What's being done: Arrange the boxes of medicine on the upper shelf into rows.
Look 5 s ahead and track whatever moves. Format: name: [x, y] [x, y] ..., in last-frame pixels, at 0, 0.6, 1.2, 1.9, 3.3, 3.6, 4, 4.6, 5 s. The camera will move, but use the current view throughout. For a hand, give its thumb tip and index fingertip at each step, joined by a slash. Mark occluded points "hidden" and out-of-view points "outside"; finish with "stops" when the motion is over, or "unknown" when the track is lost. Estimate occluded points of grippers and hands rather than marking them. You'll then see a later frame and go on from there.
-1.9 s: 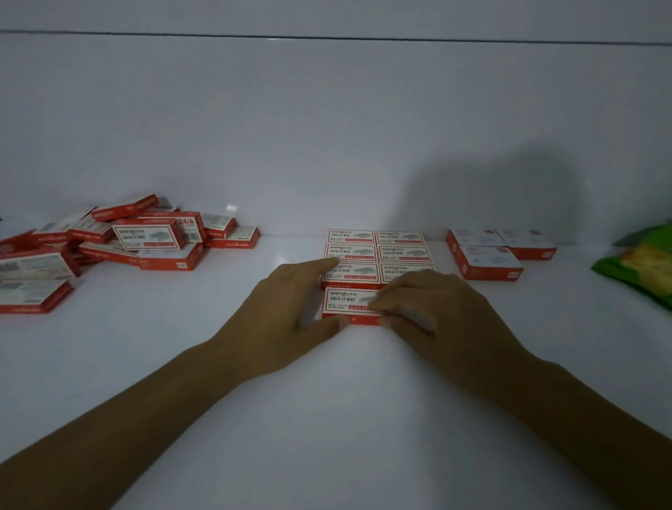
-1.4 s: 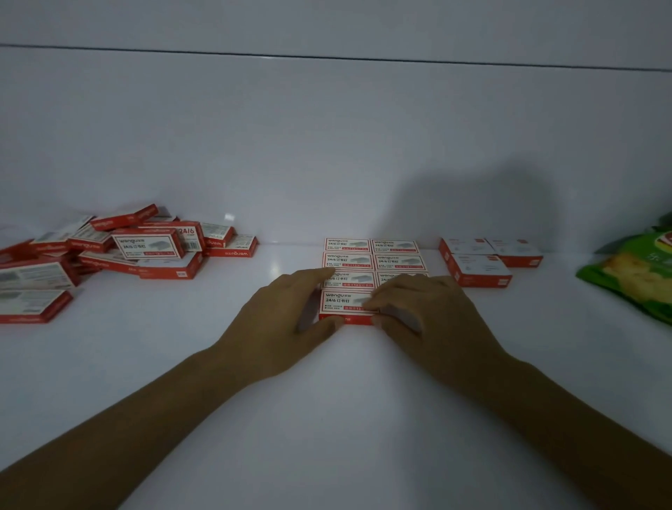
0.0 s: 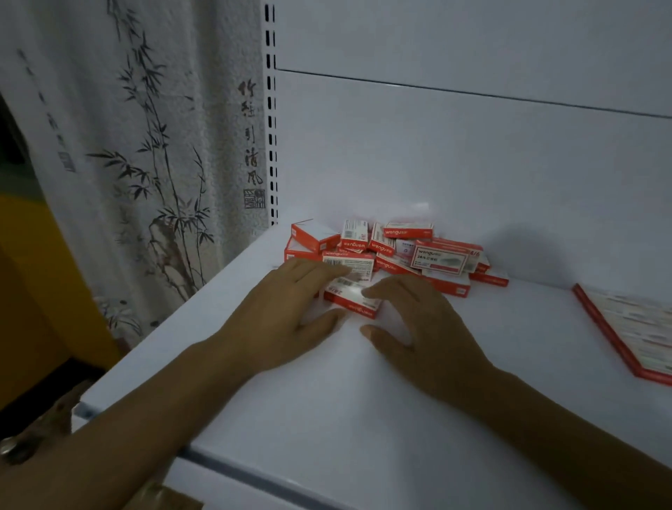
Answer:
red and white staple box: [353, 295] [364, 294] [388, 289] [619, 332] outside outside outside outside outside
left hand: [341, 315]/[346, 271] [340, 318]/[350, 275] [360, 346]/[368, 276] [629, 380]/[635, 302] outside outside outside outside outside
right hand: [362, 321]/[362, 289] [386, 279]/[372, 291] [395, 275]/[389, 278] [668, 320]/[616, 309] outside outside outside outside outside

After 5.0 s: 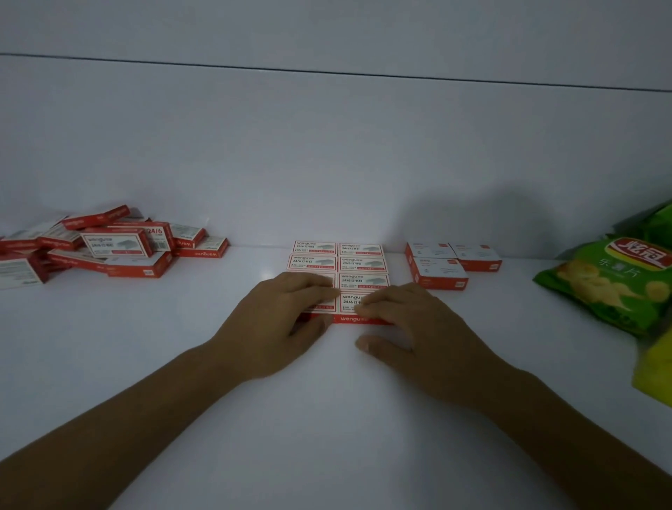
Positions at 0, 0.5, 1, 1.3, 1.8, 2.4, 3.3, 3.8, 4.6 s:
white box with red sides: outside outside outside outside outside [15, 311] [270, 363] [400, 317] [501, 309]
left hand: [326, 318]/[335, 294] [326, 327]/[329, 283] outside outside outside outside [211, 406]/[240, 330] [395, 377]/[396, 282] [477, 346]/[462, 285]
right hand: [356, 336]/[347, 299] [330, 326]/[328, 287] [29, 358]/[41, 306] outside outside outside [225, 406]/[235, 342] [402, 358]/[406, 298] [522, 322]/[510, 302]

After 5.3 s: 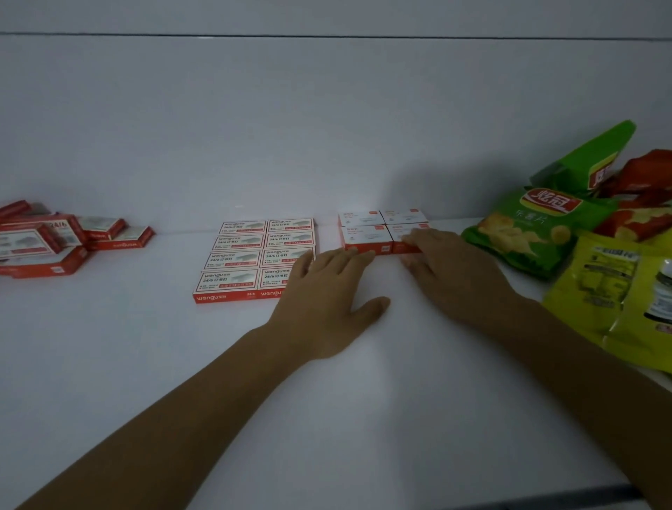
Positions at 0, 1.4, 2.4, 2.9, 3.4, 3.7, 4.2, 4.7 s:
white box with red sides: [410, 236] [424, 233] stops
red and white staple box: [25, 242] [25, 242] [7, 280] outside outside outside outside [92, 326]
left hand: [387, 293]/[374, 242] [78, 320]/[67, 254] outside outside outside outside outside outside
right hand: [405, 250]/[404, 229] [59, 286]/[58, 231] outside outside outside outside outside [46, 312]/[49, 304]

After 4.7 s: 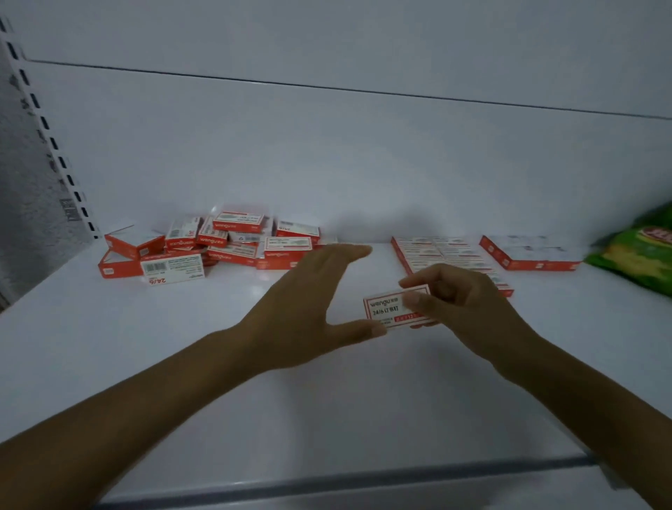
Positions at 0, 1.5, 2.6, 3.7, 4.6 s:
red and white staple box: [399, 307] [459, 300] [469, 302] stops
red and white staple box: [288, 246] [288, 246] [288, 246] [294, 278] [338, 233]
left hand: [385, 328]/[374, 242] [463, 306]/[444, 261] [312, 293]/[307, 254] [291, 286]/[270, 241] [324, 271]/[295, 194]
right hand: [405, 292]/[403, 287] [501, 315]/[475, 300] [310, 266]/[316, 224] [286, 287]/[297, 262] [337, 256]/[348, 213]

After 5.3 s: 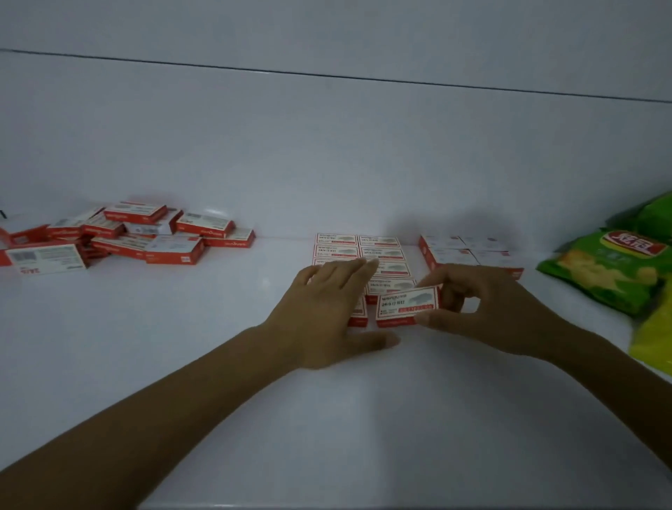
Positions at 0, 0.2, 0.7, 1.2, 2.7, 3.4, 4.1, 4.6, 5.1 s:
red and white staple box: [407, 305] [397, 311] [398, 309] [401, 310] [384, 311] stops
white box with red sides: [174, 249] [174, 249] [174, 249] [174, 249] [166, 259] [172, 259] [139, 247] [142, 248] [356, 203]
left hand: [397, 333]/[377, 253] [389, 324]/[371, 262] [383, 318]/[375, 257] [384, 315]/[381, 286] [122, 290]/[140, 244] [135, 290]/[143, 232] [122, 283]/[127, 226] [125, 290]/[131, 230] [351, 262]/[336, 178]
right hand: [418, 315]/[414, 292] [408, 323]/[400, 288] [405, 328]/[401, 289] [408, 322]/[401, 290] [147, 276]/[174, 249] [181, 277]/[182, 238] [126, 270]/[157, 235] [157, 271]/[165, 228] [363, 232]/[371, 182]

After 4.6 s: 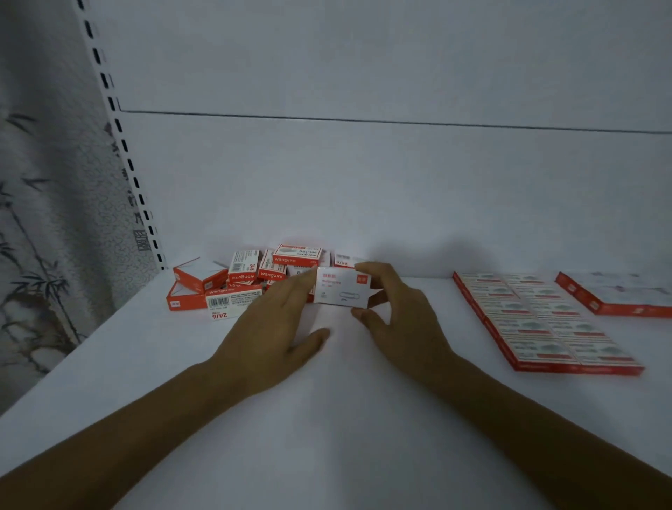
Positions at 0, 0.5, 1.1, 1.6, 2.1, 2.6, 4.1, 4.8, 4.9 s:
white box with red sides: [342, 287] [649, 249] outside outside outside outside [665, 329] hidden hidden
left hand: [336, 330]/[327, 269] [617, 309]/[604, 223] outside/[670, 289] outside/[631, 298] outside/[632, 313] outside/[634, 308] [318, 330]/[314, 292] [258, 266]/[269, 251] [260, 261]/[266, 248]
right hand: [349, 309]/[356, 266] [621, 276]/[626, 225] outside/[667, 301] outside/[654, 310] outside/[655, 299] outside/[660, 292] [311, 320]/[318, 283] [252, 303]/[259, 272] [255, 294]/[260, 264]

